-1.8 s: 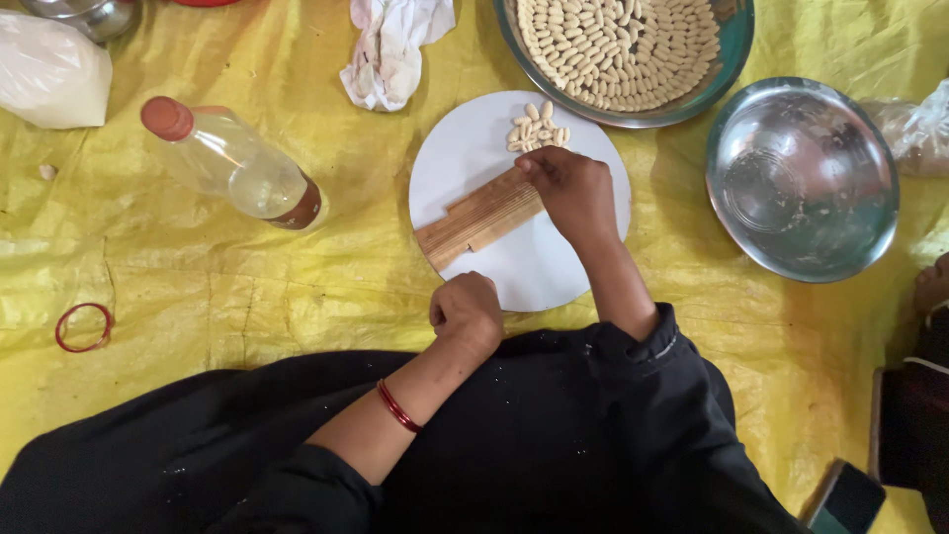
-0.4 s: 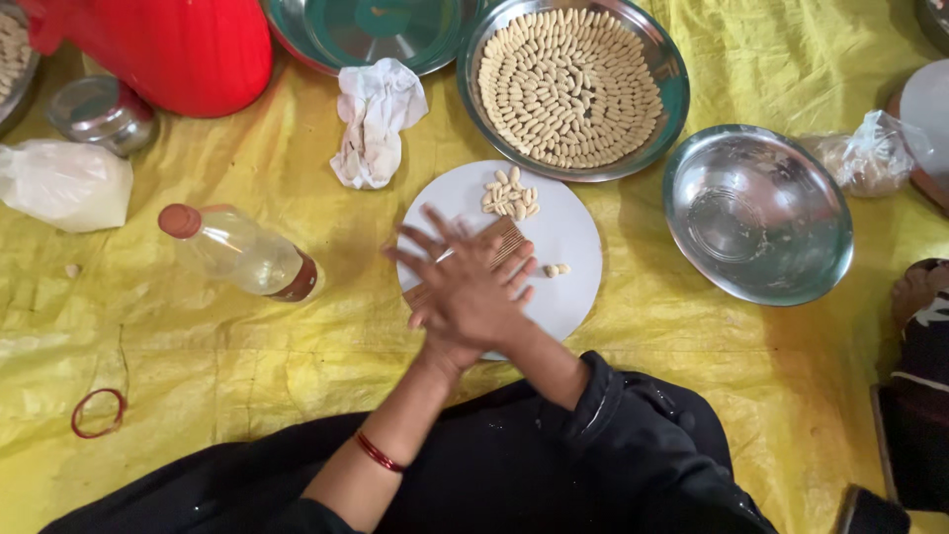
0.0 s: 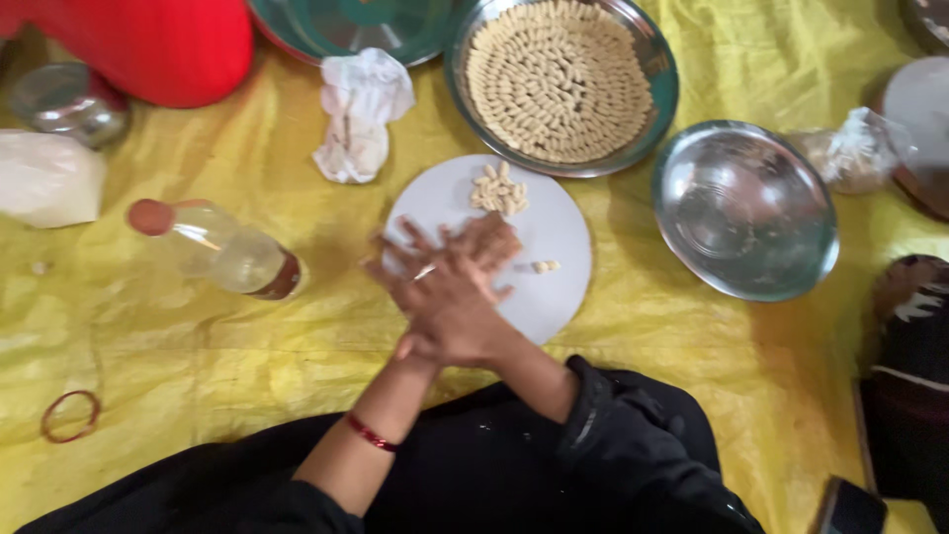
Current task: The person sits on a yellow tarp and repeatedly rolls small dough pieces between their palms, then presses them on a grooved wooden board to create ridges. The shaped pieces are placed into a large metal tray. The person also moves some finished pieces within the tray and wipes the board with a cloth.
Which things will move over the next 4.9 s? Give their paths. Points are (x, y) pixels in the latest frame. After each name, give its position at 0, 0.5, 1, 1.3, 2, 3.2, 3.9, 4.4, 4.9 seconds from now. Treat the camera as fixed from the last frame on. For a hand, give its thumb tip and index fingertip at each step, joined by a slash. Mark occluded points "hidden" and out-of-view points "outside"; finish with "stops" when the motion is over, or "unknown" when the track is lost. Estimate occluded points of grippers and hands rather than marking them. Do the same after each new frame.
small dough piece: hidden hidden hidden (442, 294) (493, 248) (518, 232) hidden hidden hidden
small dough piece: (553, 266) (553, 266) (553, 266) (553, 266) (553, 266) (553, 266) (553, 266) (531, 254) (508, 269)
left hand: (426, 238)/(475, 201) (422, 252)/(487, 228) (424, 248)/(472, 250) (376, 236)/(452, 200) (497, 289)/(479, 236) (495, 287)/(471, 228) (497, 288)/(470, 230) (483, 253)/(465, 219) (435, 241)/(483, 214)
right hand: (424, 305)/(394, 237) (387, 355)/(362, 276) (418, 336)/(381, 258) (445, 283)/(445, 255) (493, 249)/(506, 240) (531, 216)/(527, 207) (560, 253)/(557, 232) (543, 261)/(539, 244) (410, 304)/(397, 225)

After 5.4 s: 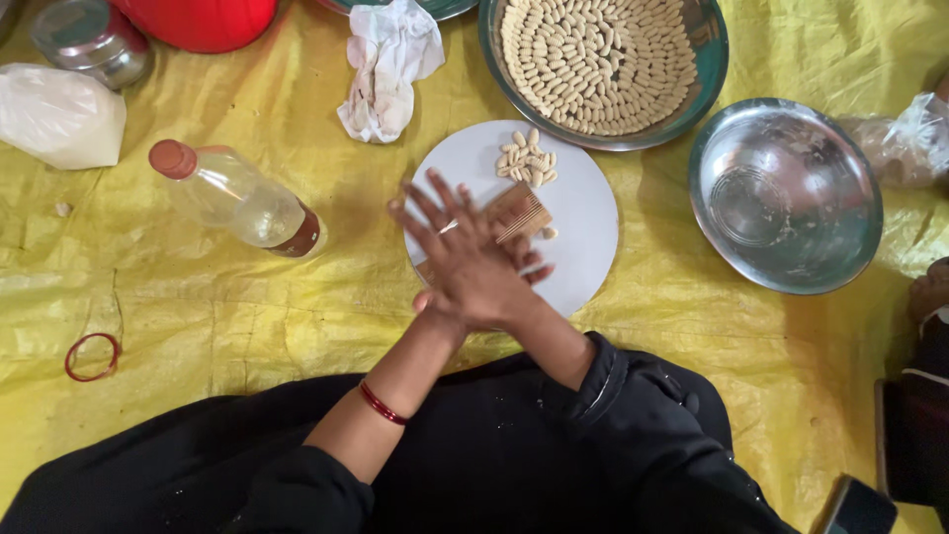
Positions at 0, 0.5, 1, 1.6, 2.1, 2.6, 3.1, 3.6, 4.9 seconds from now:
small dough piece: (500, 257) (468, 274) (493, 243) (519, 211) (527, 207) (533, 203) hidden hidden hidden
left hand: (453, 216)/(517, 201) (441, 207)/(507, 208) (416, 181)/(452, 166) (512, 258)/(494, 201) (511, 259)/(493, 200) (510, 259)/(489, 196) (512, 258)/(489, 195) (474, 208)/(482, 179) (449, 235)/(484, 192)
right hand: (402, 300)/(395, 199) (465, 241)/(420, 184) (476, 228)/(479, 210) (512, 215)/(531, 200) (528, 200)/(546, 185) (527, 210)/(539, 184) (560, 188)/(559, 172) (520, 247)/(521, 232) (403, 305)/(398, 204)

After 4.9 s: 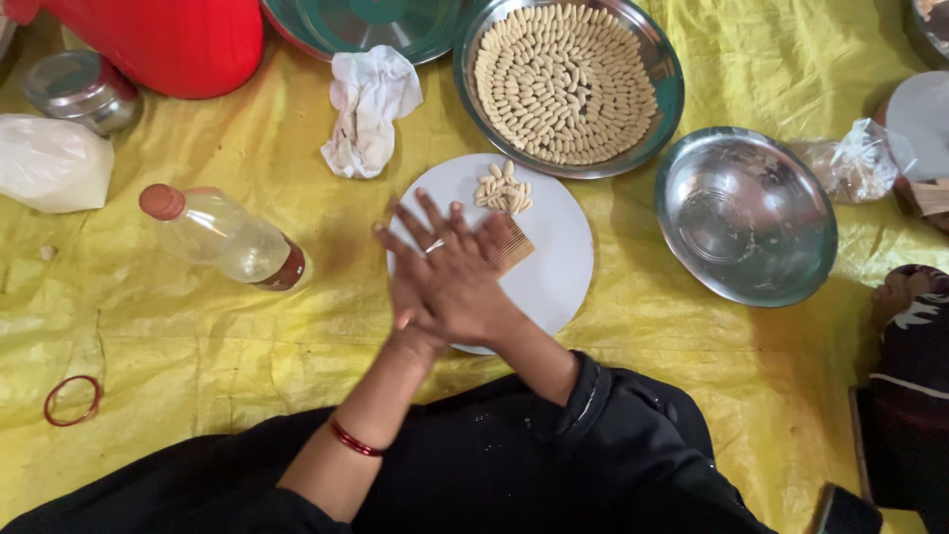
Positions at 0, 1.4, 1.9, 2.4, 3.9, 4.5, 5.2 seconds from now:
grooved wooden board: (489, 252) (470, 260) (470, 263) (479, 266) (468, 262) stops
small dough piece: hidden hidden (492, 248) (510, 240) hidden hidden hidden
left hand: (424, 257)/(456, 215) (490, 293)/(471, 237) (485, 296)/(468, 245) (487, 299)/(470, 247) (428, 196)/(428, 185) stops
right hand: (380, 327)/(373, 230) (518, 221)/(528, 214) (490, 250)/(507, 234) (513, 229)/(528, 220) (525, 137)/(525, 127) (525, 138)/(525, 132) (513, 173)/(520, 169)

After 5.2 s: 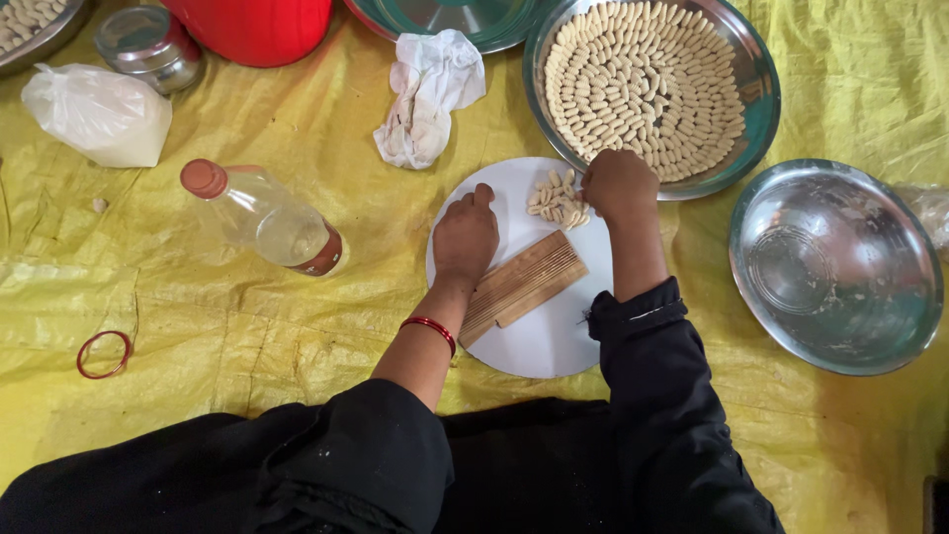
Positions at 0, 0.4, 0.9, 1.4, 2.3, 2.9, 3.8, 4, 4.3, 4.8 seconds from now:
right hand: (580, 194)/(588, 192) (585, 206)/(585, 204) (616, 159)/(617, 148) (608, 158)/(601, 152) (558, 188)/(563, 172) (568, 193)/(570, 178) (578, 184)/(585, 176) (576, 190)/(586, 180) (634, 149)/(640, 142) (609, 163)/(609, 159)

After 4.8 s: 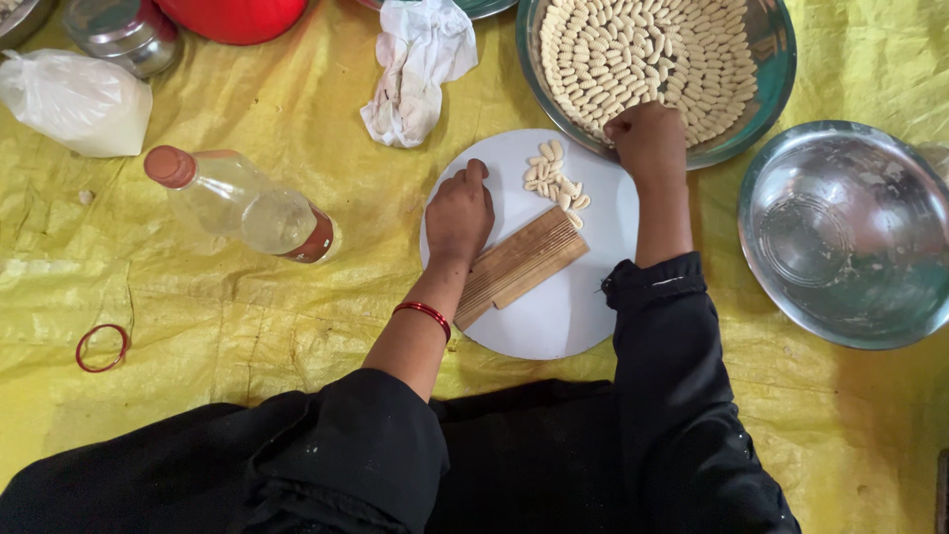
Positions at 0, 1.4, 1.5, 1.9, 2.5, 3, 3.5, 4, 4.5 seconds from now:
right hand: (613, 130)/(613, 125) (623, 118)/(616, 106) (635, 123)/(631, 110) (634, 137)/(620, 130) (627, 127)/(621, 120) (535, 150)/(539, 141) (636, 122)/(640, 118) (633, 138)/(632, 135) (596, 192)/(604, 183)

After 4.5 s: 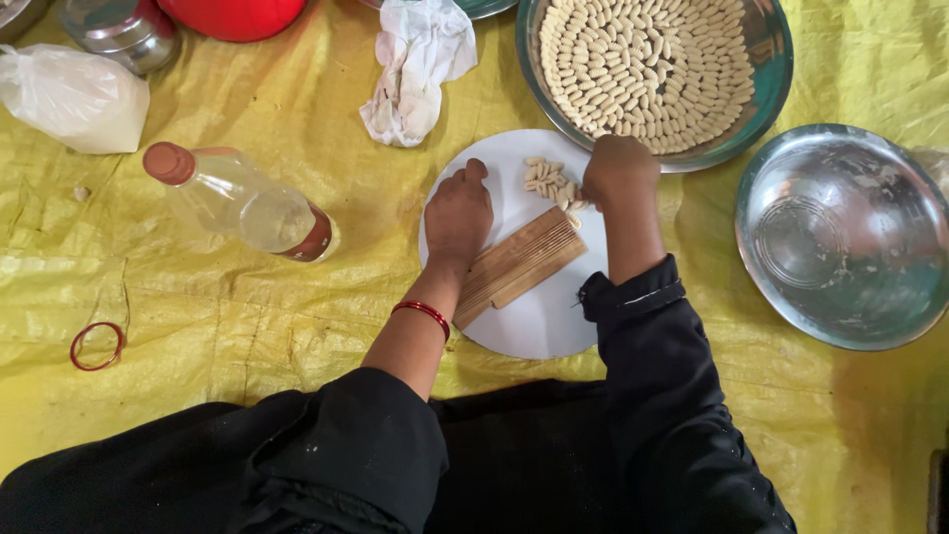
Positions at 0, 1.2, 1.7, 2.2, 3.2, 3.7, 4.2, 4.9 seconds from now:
right hand: (594, 190)/(603, 180) (642, 141)/(642, 131) (654, 137)/(644, 131) (573, 180)/(578, 164) (661, 141)/(662, 130) (655, 142)/(658, 133) (658, 140)/(659, 131) (528, 174)/(534, 157)

